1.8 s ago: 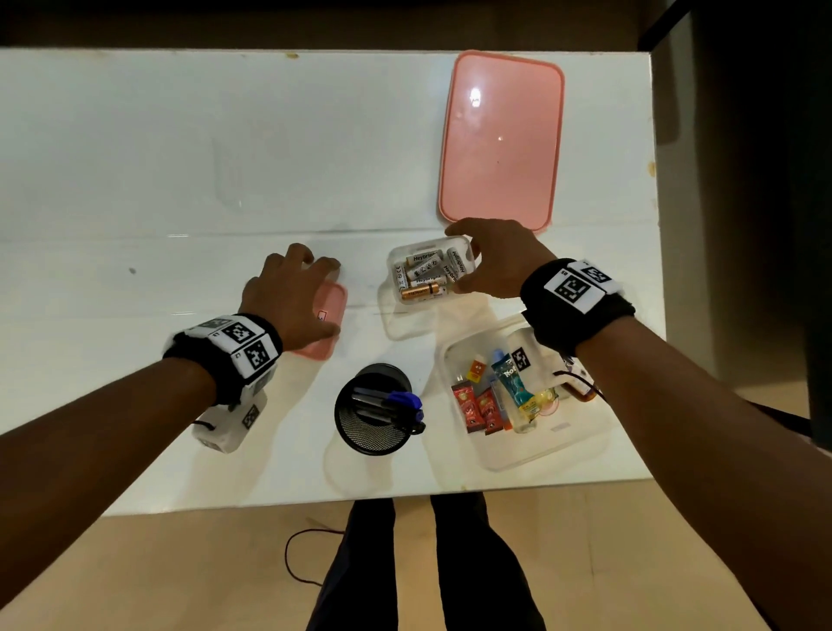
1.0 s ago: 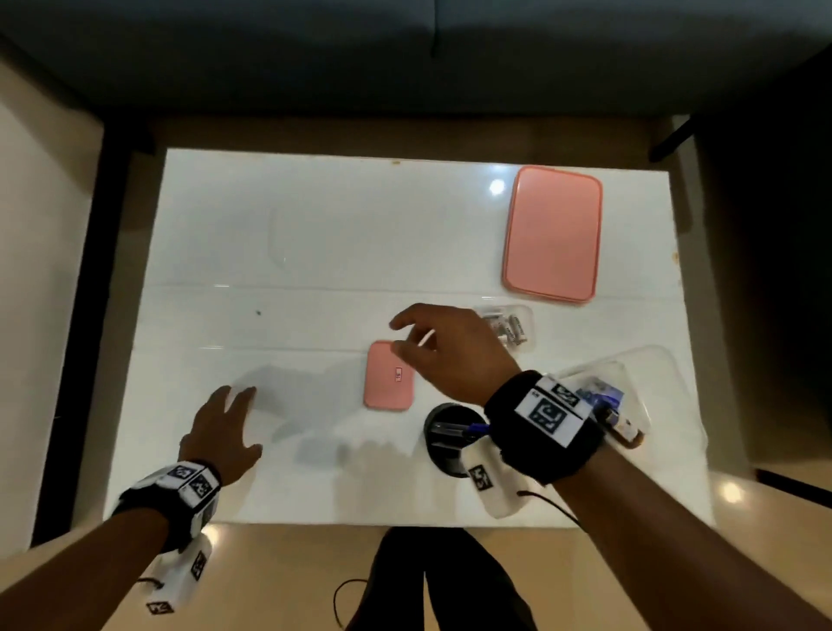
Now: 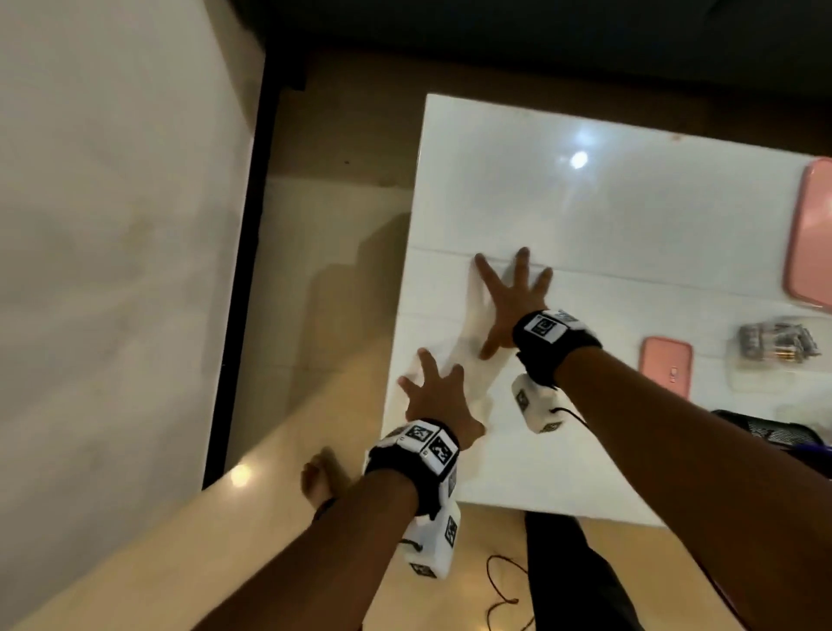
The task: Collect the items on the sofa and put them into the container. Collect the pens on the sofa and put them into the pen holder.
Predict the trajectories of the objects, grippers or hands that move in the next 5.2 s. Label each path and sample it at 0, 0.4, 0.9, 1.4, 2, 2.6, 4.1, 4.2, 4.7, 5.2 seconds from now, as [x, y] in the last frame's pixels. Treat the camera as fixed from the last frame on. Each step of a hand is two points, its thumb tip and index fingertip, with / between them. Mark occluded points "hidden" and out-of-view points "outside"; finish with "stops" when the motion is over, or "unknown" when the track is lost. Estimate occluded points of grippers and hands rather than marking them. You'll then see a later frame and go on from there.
left hand: [485, 426]/[456, 362] [323, 308]/[326, 304] [352, 169]/[356, 164] outside outside outside outside outside outside outside
right hand: [481, 362]/[479, 261] [468, 359]/[477, 244] [467, 334]/[484, 225] [457, 120]/[467, 154] outside outside outside outside outside outside

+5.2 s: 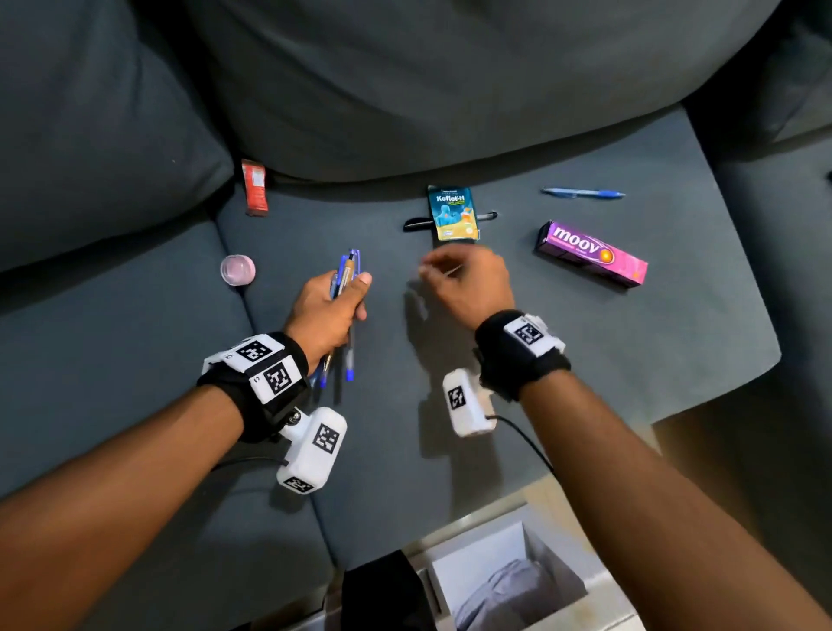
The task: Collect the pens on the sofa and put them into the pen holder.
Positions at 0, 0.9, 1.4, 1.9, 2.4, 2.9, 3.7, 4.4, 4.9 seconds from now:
black pen: [426, 222] [508, 285] [417, 305] hidden hidden hidden hidden hidden hidden
light blue click pen: [584, 193] [584, 193] [584, 193] [578, 193] [583, 212] [418, 377] hidden hidden hidden
bunch of pens: [341, 312] [361, 316] [405, 301] [420, 306] [488, 296] [404, 376] outside outside outside
left hand: [367, 272]/[361, 305] [384, 276]/[375, 294] [431, 276]/[428, 270] [445, 274]/[444, 274] [521, 263]/[503, 272] [440, 351]/[431, 366] outside outside outside
right hand: [418, 272]/[419, 268] [503, 322]/[501, 332] [442, 323]/[452, 331] [586, 205]/[580, 201] [590, 237]/[591, 234] [421, 393]/[424, 372] [120, 544]/[170, 499] outside outside

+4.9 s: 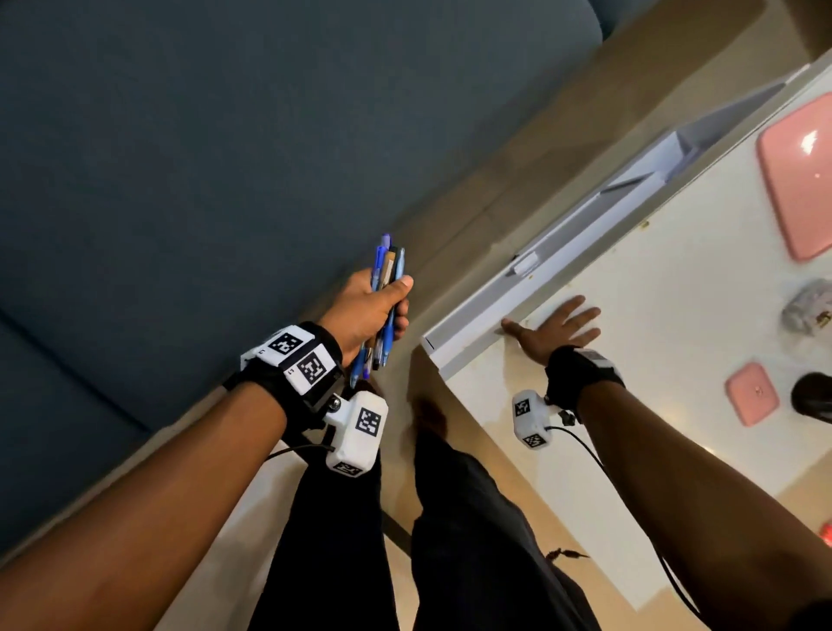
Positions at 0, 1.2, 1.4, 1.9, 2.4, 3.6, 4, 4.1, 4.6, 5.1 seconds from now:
bunch of pens: [381, 306] [572, 594] [611, 630] [765, 595] outside outside outside outside outside outside
left hand: [408, 277]/[401, 285] [574, 551]/[578, 569] [613, 589]/[616, 605] [773, 568]/[758, 552] outside outside outside outside outside outside
right hand: [501, 323]/[578, 304] [590, 498]/[596, 447] [619, 546]/[619, 498] [780, 600]/[768, 568] outside outside outside outside outside outside

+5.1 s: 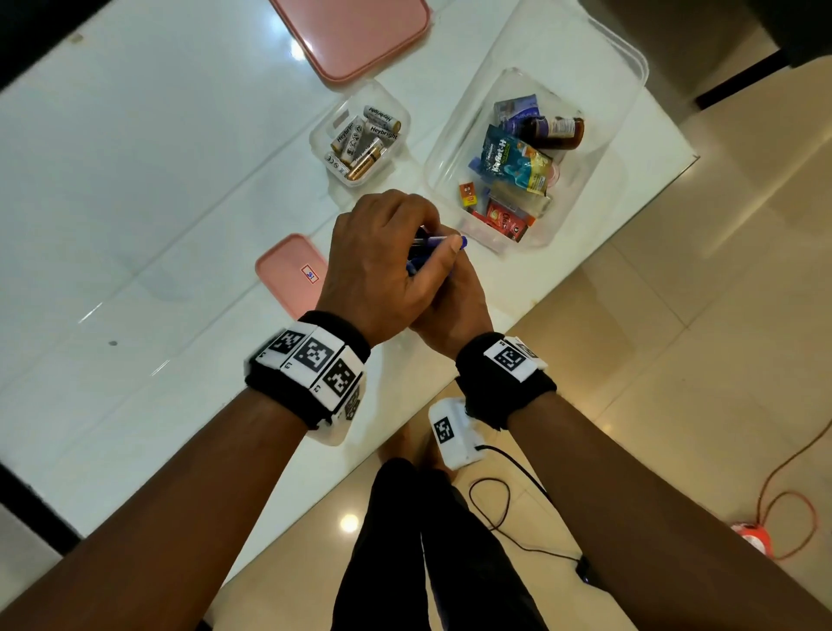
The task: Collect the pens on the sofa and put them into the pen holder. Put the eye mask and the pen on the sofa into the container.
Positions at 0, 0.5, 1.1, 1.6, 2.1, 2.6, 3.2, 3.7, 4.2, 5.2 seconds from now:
bunch of pens: [426, 247] [424, 250] [414, 263] [405, 274] stops
left hand: [451, 238]/[433, 232] [453, 236]/[448, 241] [681, 134]/[663, 143] [691, 146]/[686, 150] outside outside outside outside outside [662, 25]/[658, 9]
right hand: [387, 287]/[408, 249] [384, 285]/[402, 253] [581, 265]/[576, 258] [818, 47]/[808, 50] outside outside outside outside outside outside

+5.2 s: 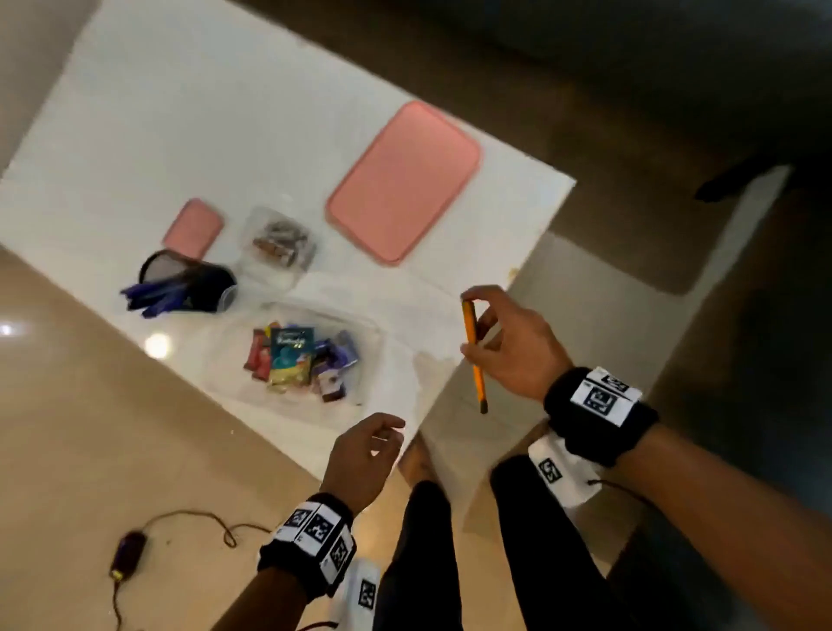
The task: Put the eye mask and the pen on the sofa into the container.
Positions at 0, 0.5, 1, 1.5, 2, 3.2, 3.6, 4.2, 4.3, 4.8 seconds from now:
small pink lid: [192, 229] [192, 229] [192, 229] [192, 229] [192, 229] [192, 199] [265, 212] [276, 223] [280, 229] [282, 237]
orange pen: [474, 354] [235, 253] [145, 258] [181, 283] stops
left hand: [399, 437]/[408, 431] [258, 446]/[250, 430] [265, 414]/[230, 374] [257, 417]/[232, 373] [240, 405]/[234, 379] [220, 367]/[210, 349] [201, 313]/[206, 297] [254, 217]/[253, 204] [258, 224]/[256, 212] [254, 241]/[257, 218]
right hand: [468, 350]/[463, 304] [208, 245]/[195, 207] [124, 252]/[104, 243] [210, 242]/[191, 238] [346, 228]/[342, 197] [206, 224]/[193, 178] [262, 239]/[258, 185] [274, 256]/[272, 201] [285, 269]/[279, 214] [302, 271]/[278, 214]

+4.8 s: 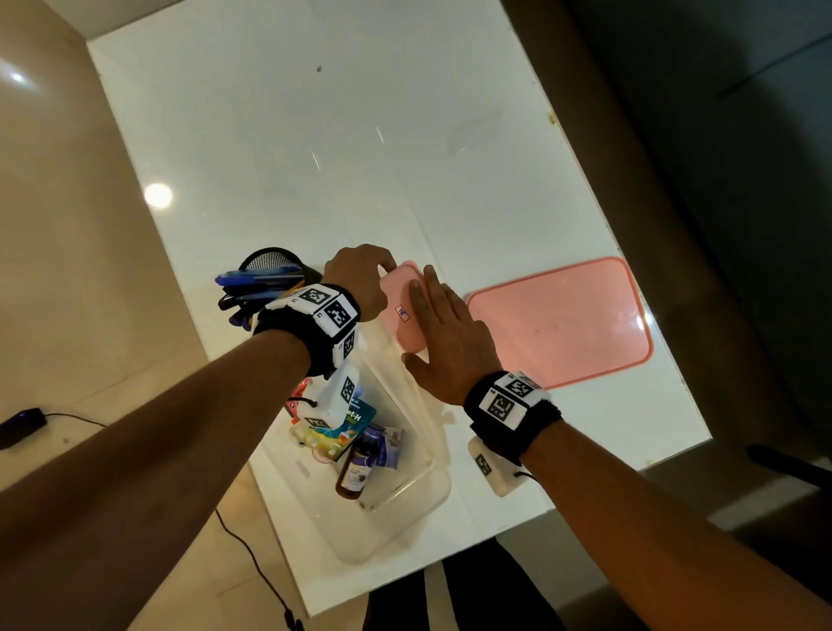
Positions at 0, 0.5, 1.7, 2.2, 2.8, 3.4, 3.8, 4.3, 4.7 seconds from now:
left hand: [378, 298]/[393, 271] [382, 292]/[396, 267] [323, 484]/[329, 469] [535, 531]/[546, 526] [831, 597]/outside outside outside outside outside
right hand: [405, 356]/[417, 283] [380, 323]/[410, 261] [489, 365]/[492, 322] [516, 455]/[522, 400] outside outside outside outside outside

